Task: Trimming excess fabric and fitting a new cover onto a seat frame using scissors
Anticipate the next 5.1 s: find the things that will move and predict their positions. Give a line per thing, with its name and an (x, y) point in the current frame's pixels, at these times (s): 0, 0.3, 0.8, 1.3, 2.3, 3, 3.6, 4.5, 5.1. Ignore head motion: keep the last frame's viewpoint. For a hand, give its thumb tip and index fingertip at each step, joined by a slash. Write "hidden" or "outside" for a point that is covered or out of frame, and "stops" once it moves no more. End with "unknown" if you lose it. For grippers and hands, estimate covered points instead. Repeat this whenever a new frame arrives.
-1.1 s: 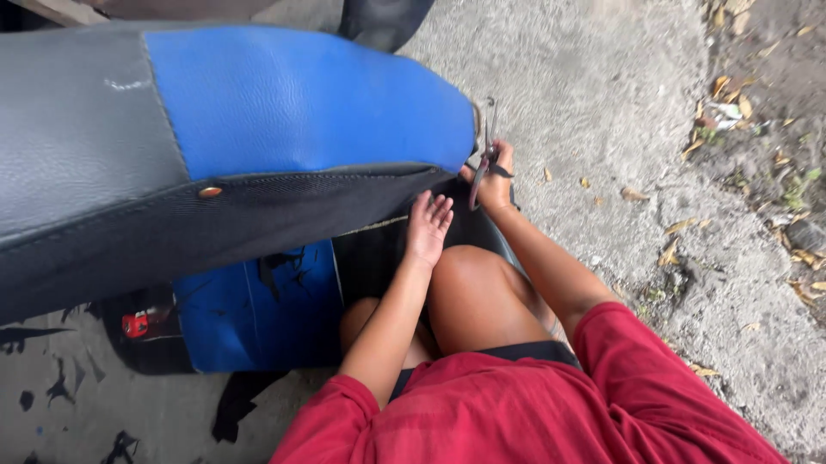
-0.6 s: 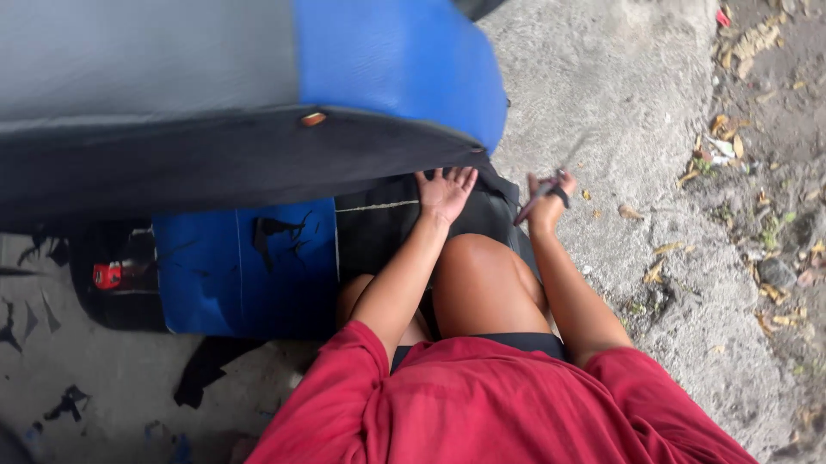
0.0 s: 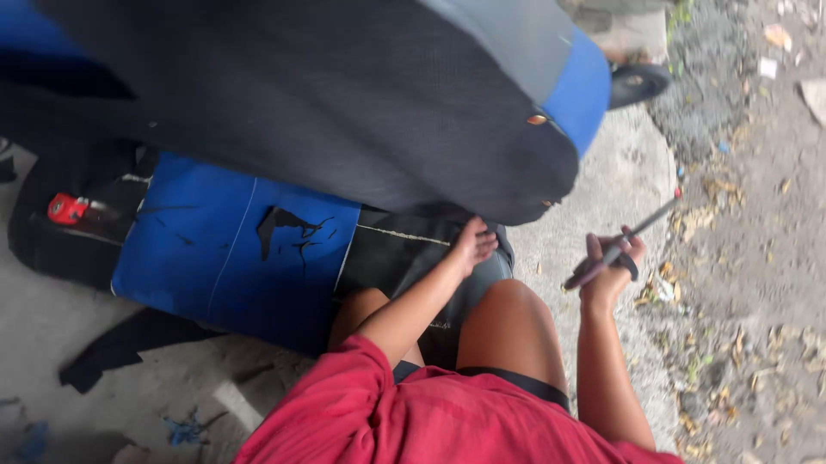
large metal scissors: (617, 249) (616, 215) (613, 164) (559, 218) (551, 187) (550, 182) (553, 181) (562, 171) (587, 161)
blue and grey seat with black mesh cover: (329, 97) (307, 93) (308, 76) (391, 59) (392, 68) (380, 74) (377, 76) (364, 78) (314, 69)
left hand: (473, 214)/(481, 217) (457, 186)/(441, 173) (502, 163)/(500, 148) (520, 172)/(527, 152) (527, 182)/(528, 159) (526, 179)/(529, 158) (532, 171)/(533, 149) (536, 162)/(540, 142) (524, 173)/(496, 142)
right hand: (589, 232)/(628, 229) (586, 203)/(612, 202) (556, 154)/(606, 147) (533, 213)/(568, 198) (527, 199)/(551, 168) (522, 194)/(556, 165) (518, 193)/(556, 164) (525, 187)/(572, 157) (543, 180)/(593, 152)

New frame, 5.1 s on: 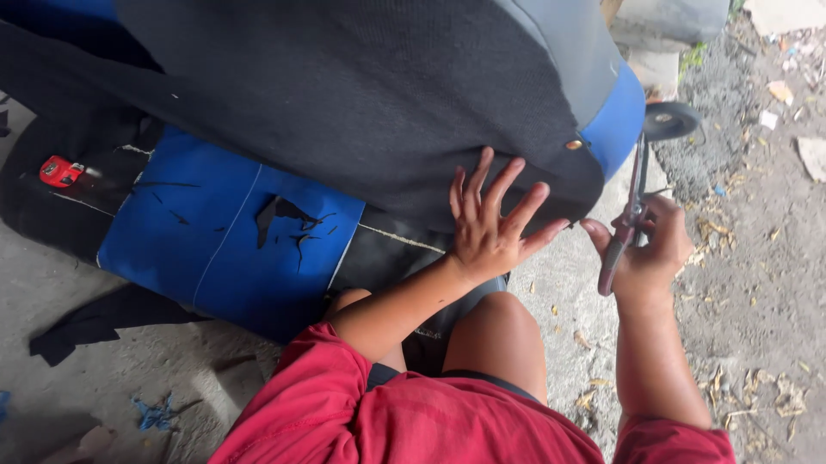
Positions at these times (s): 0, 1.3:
large metal scissors: (632, 213) (625, 229)
blue and grey seat with black mesh cover: (368, 90) (237, 133)
left hand: (567, 217)/(550, 188) outside

